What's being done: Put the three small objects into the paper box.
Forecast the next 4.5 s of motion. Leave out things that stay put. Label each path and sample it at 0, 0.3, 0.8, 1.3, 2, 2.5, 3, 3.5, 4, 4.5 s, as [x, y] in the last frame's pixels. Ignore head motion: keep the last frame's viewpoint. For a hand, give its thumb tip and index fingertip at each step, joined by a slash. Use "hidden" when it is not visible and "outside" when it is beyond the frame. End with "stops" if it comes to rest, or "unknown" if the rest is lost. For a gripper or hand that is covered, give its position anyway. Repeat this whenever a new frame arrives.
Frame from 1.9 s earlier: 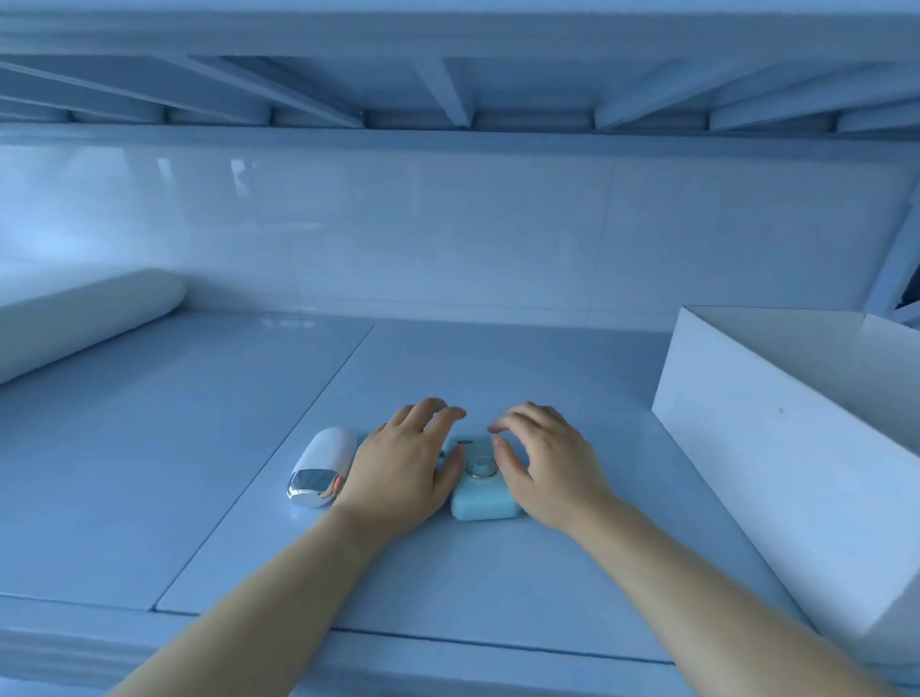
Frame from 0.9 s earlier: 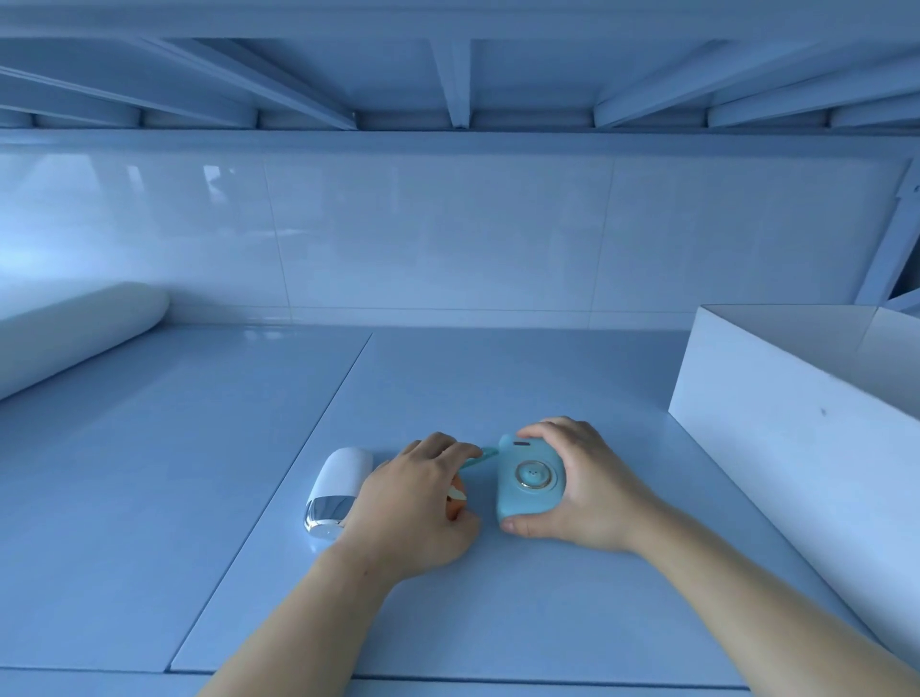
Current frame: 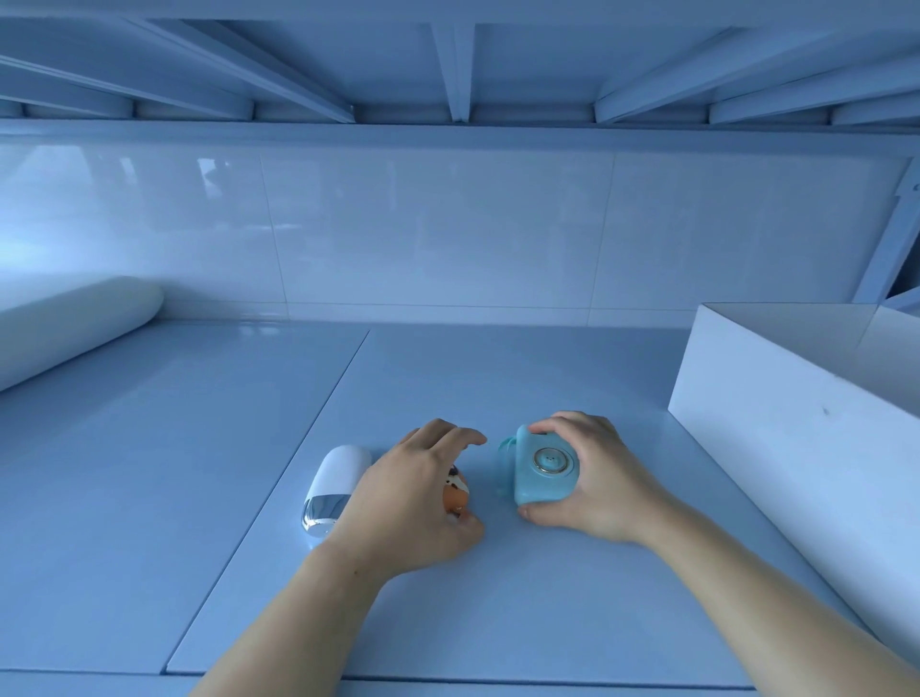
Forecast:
teal camera-shaped gadget with strap: [545, 466] [542, 471] [541, 470] [541, 468] [539, 469] [576, 448] [881, 331] outside outside outside
small orange toy gadget: [454, 493] [455, 492] [475, 482] [470, 472] [475, 479] [519, 452] [785, 394] outside outside outside
left hand: [464, 509]/[489, 436] [469, 506]/[487, 446] [477, 506]/[505, 462] [470, 499]/[480, 487] [442, 487]/[488, 469] [477, 471]/[533, 443] [746, 426]/[861, 350] outside outside outside
right hand: [520, 515]/[524, 428] [518, 517]/[516, 437] [515, 520]/[517, 435] [519, 502]/[516, 454] [531, 495]/[526, 448] [573, 462]/[564, 444] [897, 378]/[898, 314] outside outside outside

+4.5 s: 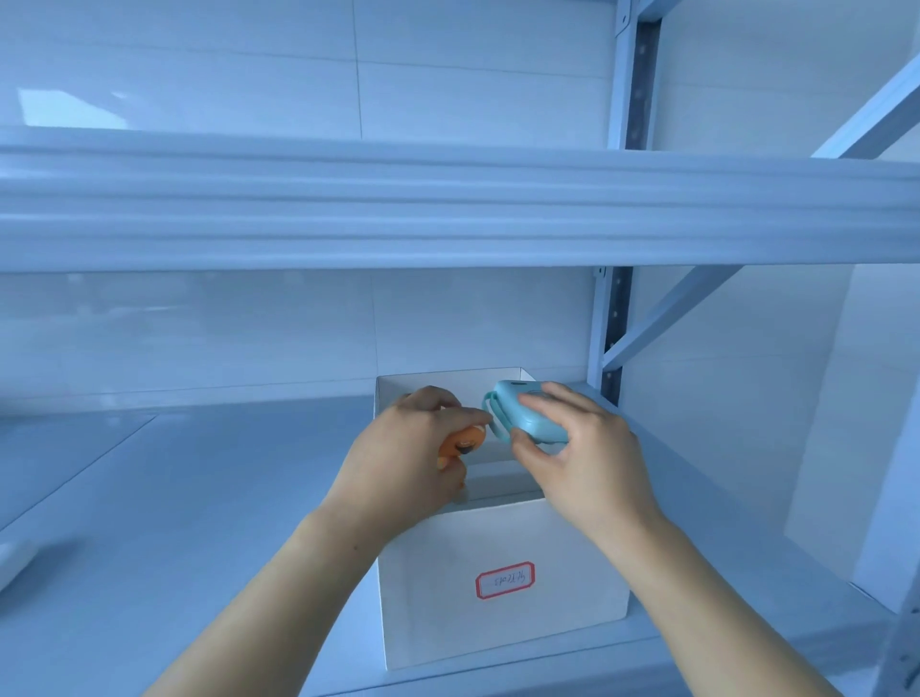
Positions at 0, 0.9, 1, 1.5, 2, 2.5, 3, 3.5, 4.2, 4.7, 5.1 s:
teal camera-shaped gadget with strap: [528, 411] [532, 437] [534, 435] [534, 457] [543, 474] [538, 484] [532, 494] hidden hidden hidden hidden
small orange toy gadget: [460, 443] [461, 456] [461, 449] [471, 444] [469, 449] [474, 453] [470, 455] [485, 454] [467, 462] hidden hidden
left hand: [447, 454]/[490, 425] [445, 481]/[476, 452] [443, 472]/[473, 446] [455, 460]/[485, 434] [455, 465]/[492, 431] [462, 468]/[501, 432] [457, 475]/[492, 438] [475, 470]/[482, 453] [467, 478]/[490, 454] [511, 495]/[497, 505] [462, 540]/[438, 491]
right hand: [520, 431]/[517, 401] [526, 452]/[513, 429] [524, 446]/[511, 426] [514, 464]/[505, 439] [523, 475]/[521, 472] [528, 465]/[566, 502] [541, 511]/[541, 501] [542, 515]/[567, 506] [540, 515]/[564, 503] [535, 518]/[564, 510] [462, 524]/[478, 507]

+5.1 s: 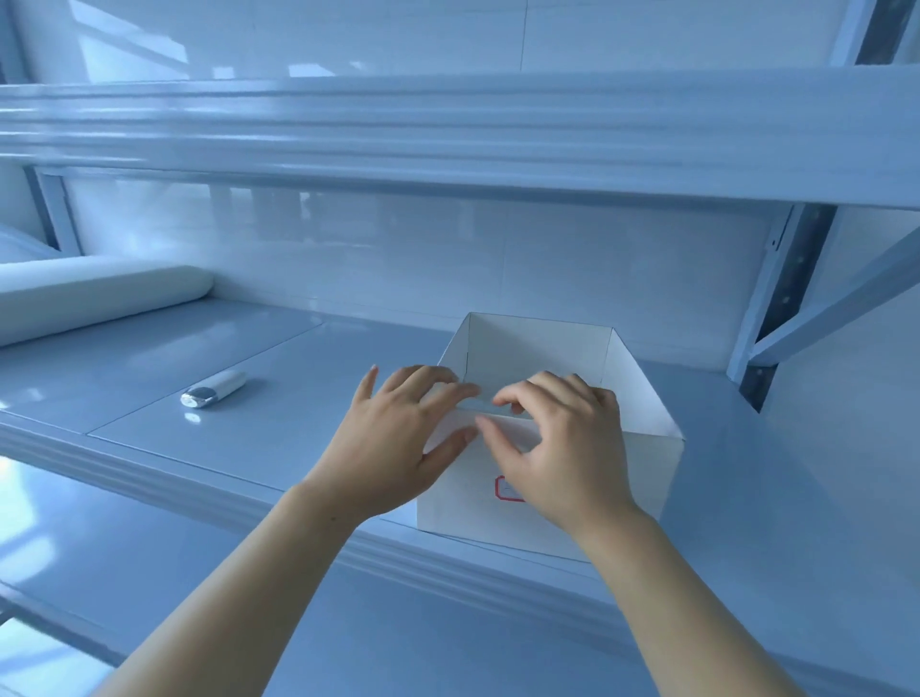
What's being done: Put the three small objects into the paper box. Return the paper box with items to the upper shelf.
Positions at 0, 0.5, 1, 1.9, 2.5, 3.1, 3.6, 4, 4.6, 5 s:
white oblong device with silver end: [213, 388] [213, 388] [213, 388] [286, 387] [486, 366] [519, 385] [501, 384] [497, 412] hidden hidden
white paper box with red label: [546, 431] [546, 431] [546, 431] [546, 431] [546, 431] [546, 431] [546, 431] [546, 431] [526, 459] [525, 460]
left hand: [474, 425]/[475, 391] [272, 386]/[295, 360] [210, 413]/[228, 391] [267, 392]/[296, 381] [473, 366]/[516, 355] [502, 382]/[536, 364] [485, 383]/[517, 361] [496, 409]/[513, 387] [514, 445]/[503, 444] [517, 502]/[484, 470]
right hand: [480, 415]/[499, 409] [283, 374]/[295, 364] [241, 410]/[251, 404] [297, 394]/[313, 376] [510, 435]/[538, 423] [540, 455]/[581, 443] [515, 459]/[562, 446] [515, 487]/[580, 488] [516, 484]/[598, 497] [516, 512]/[602, 501]

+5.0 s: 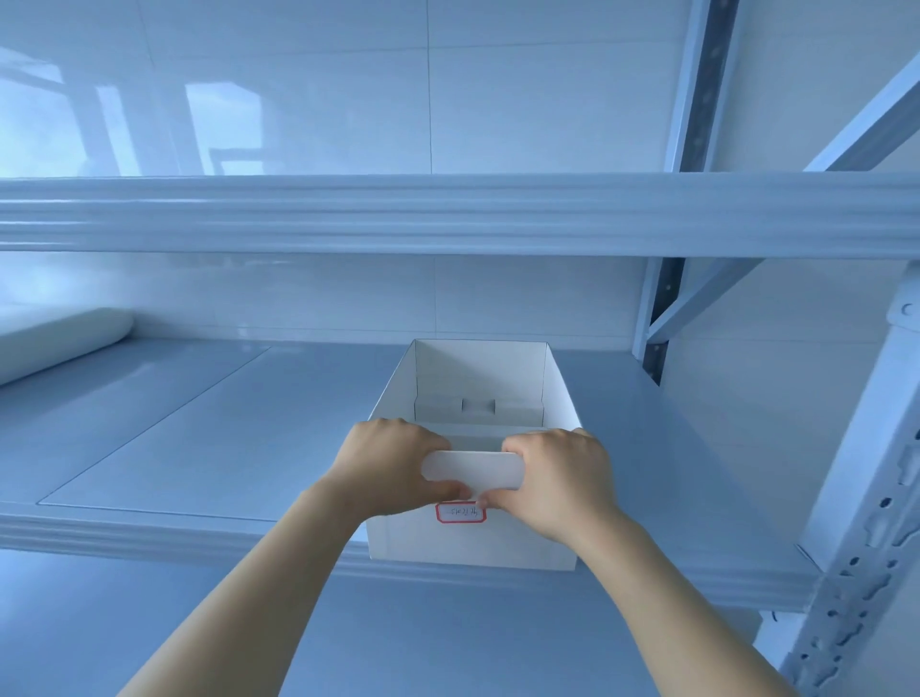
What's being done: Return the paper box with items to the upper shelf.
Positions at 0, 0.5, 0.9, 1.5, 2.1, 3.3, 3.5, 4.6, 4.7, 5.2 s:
white paper box with red label: [474, 454] [485, 444] [482, 454] [469, 490] [453, 548] hidden outside outside outside outside
left hand: [471, 490]/[442, 469] [487, 463]/[484, 449] [480, 490]/[446, 470] [467, 569]/[445, 520] [436, 680]/[415, 604] unknown
right hand: [472, 498]/[532, 478] [492, 467]/[528, 443] [492, 494]/[504, 455] [501, 573]/[540, 532] [486, 673]/[531, 617] unknown

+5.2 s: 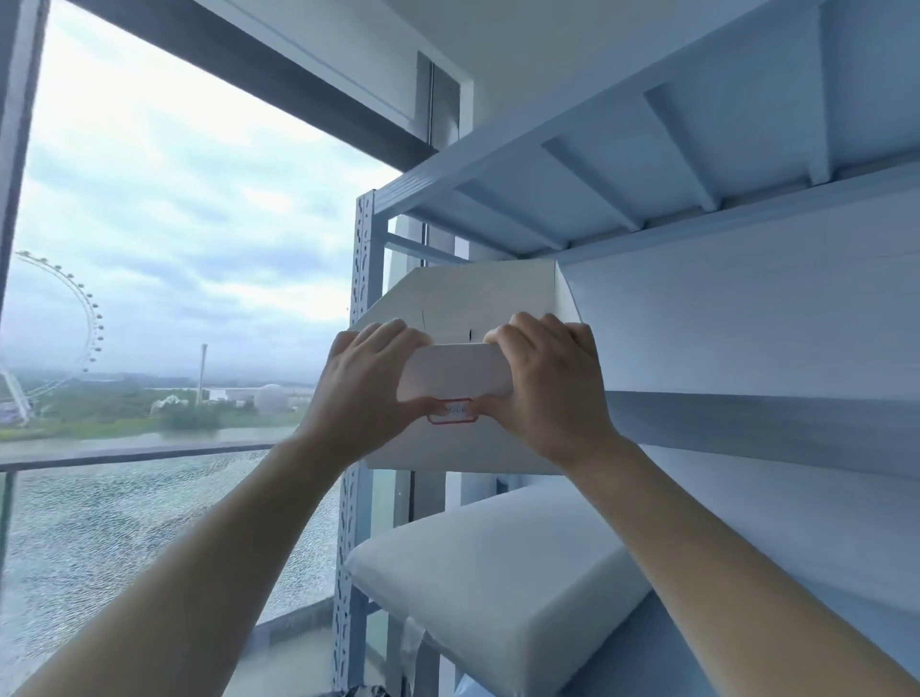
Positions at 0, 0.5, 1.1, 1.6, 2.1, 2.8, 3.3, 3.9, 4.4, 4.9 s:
white paper box with red label: [463, 368] [496, 353] [523, 335] [525, 338] [505, 337] [482, 344] stops
left hand: [444, 405]/[426, 349] [479, 350]/[468, 295] [527, 354]/[514, 308] [538, 383]/[516, 326] [509, 383]/[497, 329] [495, 383]/[485, 331] [477, 380]/[469, 337] [465, 357]/[459, 320] [477, 328]/[471, 293] [479, 349]/[469, 309]
right hand: [471, 403]/[495, 349] [494, 349]/[505, 290] [534, 344]/[531, 301] [530, 364]/[525, 314] [521, 377]/[510, 332] [510, 376]/[528, 322] [488, 367]/[499, 324] [490, 370]/[487, 328] [496, 374]/[501, 323] [480, 367]/[487, 331]

